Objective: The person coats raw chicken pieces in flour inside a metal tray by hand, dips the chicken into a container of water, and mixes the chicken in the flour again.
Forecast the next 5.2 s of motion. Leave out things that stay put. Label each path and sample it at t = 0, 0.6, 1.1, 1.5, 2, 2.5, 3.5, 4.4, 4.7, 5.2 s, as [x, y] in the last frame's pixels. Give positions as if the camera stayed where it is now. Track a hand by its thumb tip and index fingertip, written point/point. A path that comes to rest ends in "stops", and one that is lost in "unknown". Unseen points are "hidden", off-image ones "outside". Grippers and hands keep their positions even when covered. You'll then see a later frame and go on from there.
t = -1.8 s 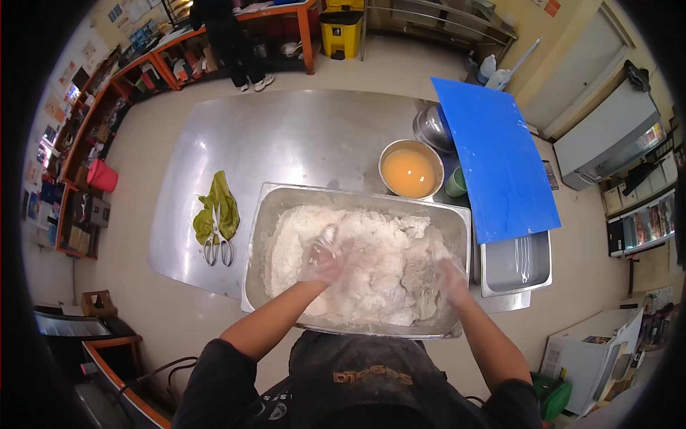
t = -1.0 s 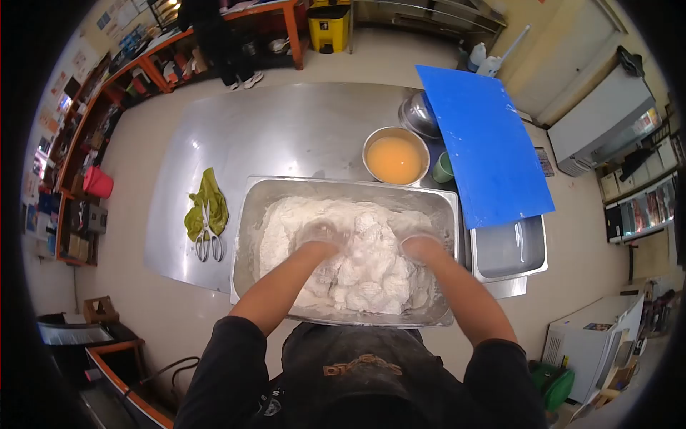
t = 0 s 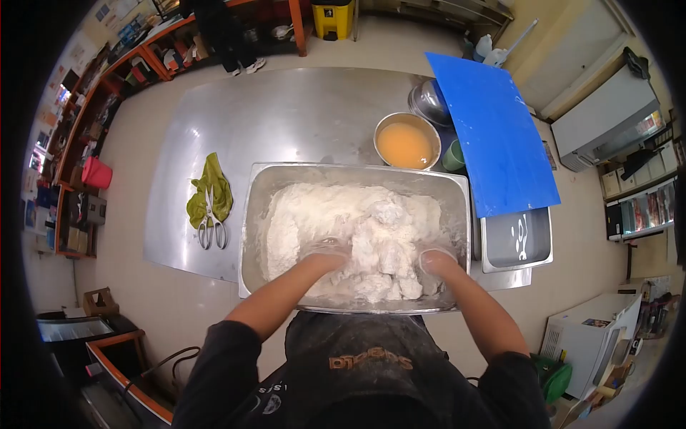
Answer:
heap of flour-coated chicken pieces: [383, 261] [392, 251] [381, 251] [382, 255] [379, 266] [381, 259] [379, 254] [382, 265] [388, 251] [352, 260]
left hand: [340, 255]/[349, 242] [367, 241]/[368, 219] [358, 215]/[364, 199] [354, 237]/[342, 233] [374, 251]/[374, 225] [357, 255]/[351, 253] [359, 214]/[364, 202] [368, 226]/[376, 232] [351, 261]/[361, 251] [375, 279]/[382, 265]
right hand: [419, 257]/[418, 247] [443, 229]/[425, 219] [389, 200]/[383, 204] [408, 229]/[416, 227] [405, 238]/[397, 237] [405, 241]/[410, 236] [396, 197]/[389, 202] [404, 230]/[391, 234] [411, 268]/[403, 247] [388, 218]/[409, 211]

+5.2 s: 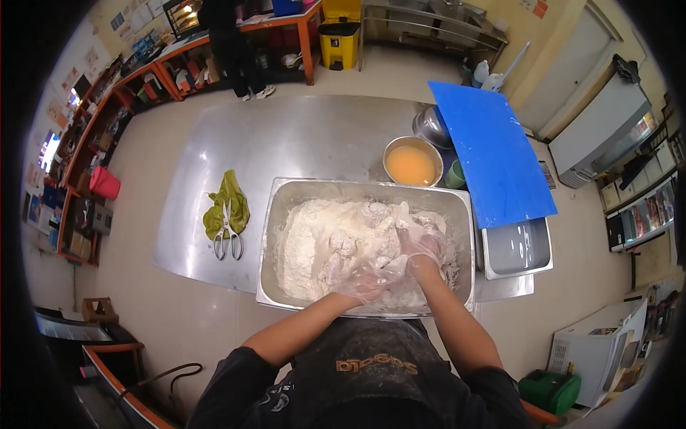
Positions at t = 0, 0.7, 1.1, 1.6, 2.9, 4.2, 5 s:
heap of flour-coated chicken pieces: [375, 252] [375, 252] [375, 252] [375, 252] [385, 249] [388, 266] [399, 266]
left hand: [387, 285]/[393, 273] [430, 294]/[439, 290] [388, 280]/[398, 271] [393, 280]/[396, 277] [360, 232]/[350, 218] [372, 249]/[374, 250] [395, 265]/[392, 259]
right hand: [399, 226]/[417, 222] [457, 228]/[424, 220] [474, 226]/[432, 204] [445, 229]/[396, 245] [417, 221]/[413, 217] [421, 273]/[411, 263] [410, 262]/[407, 256]

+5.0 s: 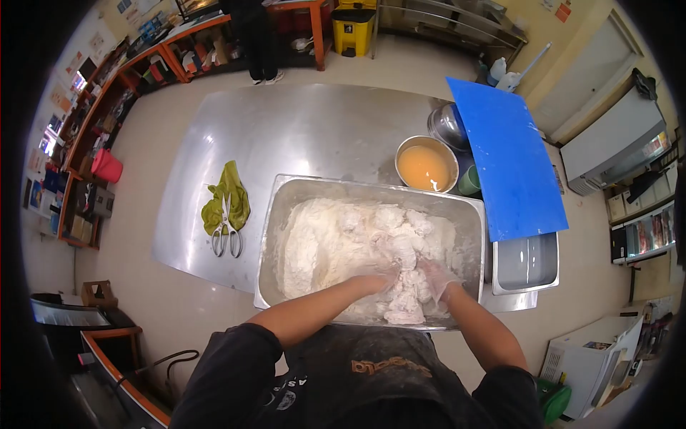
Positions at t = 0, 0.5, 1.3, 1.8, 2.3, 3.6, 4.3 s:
heap of flour-coated chicken pieces: [405, 279] [398, 271] [404, 277] [401, 286] [396, 269] [410, 261] [400, 270]
left hand: [400, 275]/[398, 267] [358, 236]/[346, 227] [384, 265]/[370, 263] [385, 258]/[395, 246] [368, 220]/[360, 225] [370, 244]/[377, 230] [376, 257]/[370, 252]
right hand: [416, 271]/[413, 263] [425, 240]/[427, 226] [418, 261]/[422, 260] [423, 254]/[415, 248] [420, 228]/[419, 220] [443, 252]/[439, 232] [427, 241]/[432, 242]

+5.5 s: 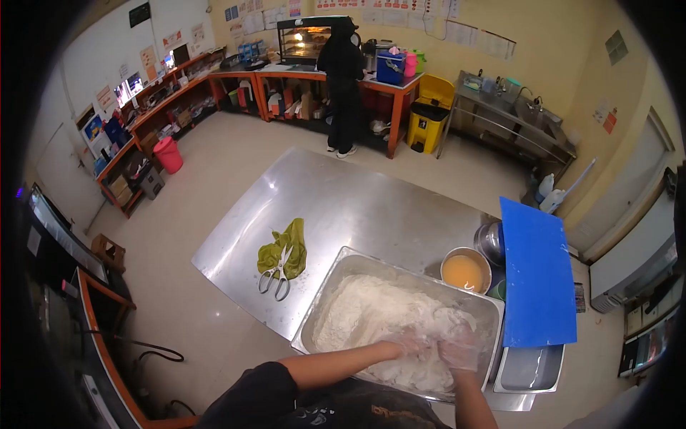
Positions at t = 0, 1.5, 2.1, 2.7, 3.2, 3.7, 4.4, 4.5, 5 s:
heap of flour-coated chicken pieces: [429, 349] [414, 357] [401, 361] stops
floured raw chicken piece: hidden hidden [470, 334] [453, 337] [453, 333] [440, 321] [451, 334] stops
floured raw chicken piece: hidden hidden hidden hidden hidden hidden [379, 329] [381, 327] [398, 334]
left hand: [432, 349]/[429, 339] [425, 321]/[412, 301] [421, 330]/[416, 315] [419, 311]/[416, 307] [419, 317]/[417, 309] [434, 320]/[437, 311] [391, 340]/[384, 329] [391, 338]/[384, 331] [399, 340]/[403, 327]
right hand: [441, 335]/[453, 324] [462, 321]/[465, 323] [464, 332]/[471, 330] [454, 339]/[459, 334] [451, 332]/[455, 329] [433, 332]/[437, 326] [446, 336]/[449, 330] stops

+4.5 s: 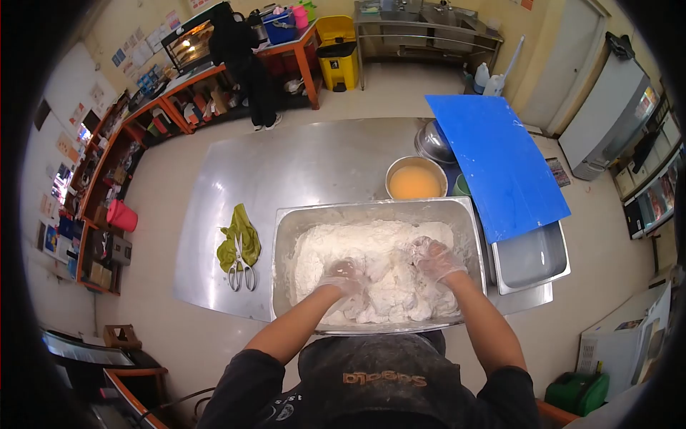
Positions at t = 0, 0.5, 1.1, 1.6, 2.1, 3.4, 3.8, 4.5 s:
floured raw chicken piece: [420, 252] [420, 251] [422, 249] [414, 244] [420, 248] [435, 252] [552, 229] [550, 247]
floured raw chicken piece: [349, 272] [368, 273] [372, 243] [366, 249] [362, 249] [394, 251] [518, 248] [529, 260]
left hand: [363, 280]/[355, 276] [372, 279]/[371, 263] [373, 248]/[373, 241] [364, 259]/[365, 251] [362, 255]/[367, 250] [409, 258]/[401, 250] [550, 252]/[540, 242] [547, 259]/[534, 259]
right hand: [417, 254]/[419, 245] [416, 256]/[419, 247] [421, 256]/[421, 245] [414, 248]/[416, 241] [434, 251]/[437, 242] [447, 259]/[444, 251] [564, 237]/[555, 227] [553, 243]/[553, 237]

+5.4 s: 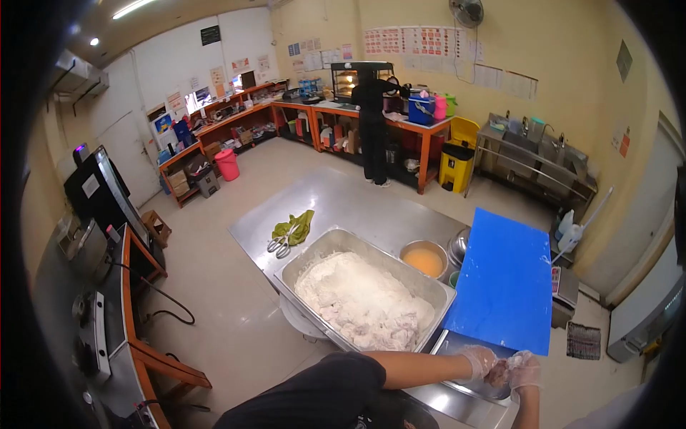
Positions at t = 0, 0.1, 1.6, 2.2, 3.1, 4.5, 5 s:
floured raw chicken piece: [517, 366] [513, 368] [448, 304] [383, 285] stops
floured raw chicken piece: [496, 374] [493, 376] [414, 293] [363, 276] stops
flour-coated chicken lump: hidden hidden hidden hidden [392, 320] [347, 303] [391, 313]
left hand: [487, 369]/[485, 368] [486, 371]/[485, 368] [408, 284]/[409, 289] [376, 315]/[380, 309] [358, 298]/[365, 297] [355, 294]/[357, 301] [334, 293]/[336, 290]
right hand: [504, 367]/[511, 362] [507, 364]/[513, 361] [465, 296]/[473, 295] [408, 328]/[413, 324] [397, 322]/[405, 322] [348, 305]/[347, 303] [396, 323]/[399, 320]

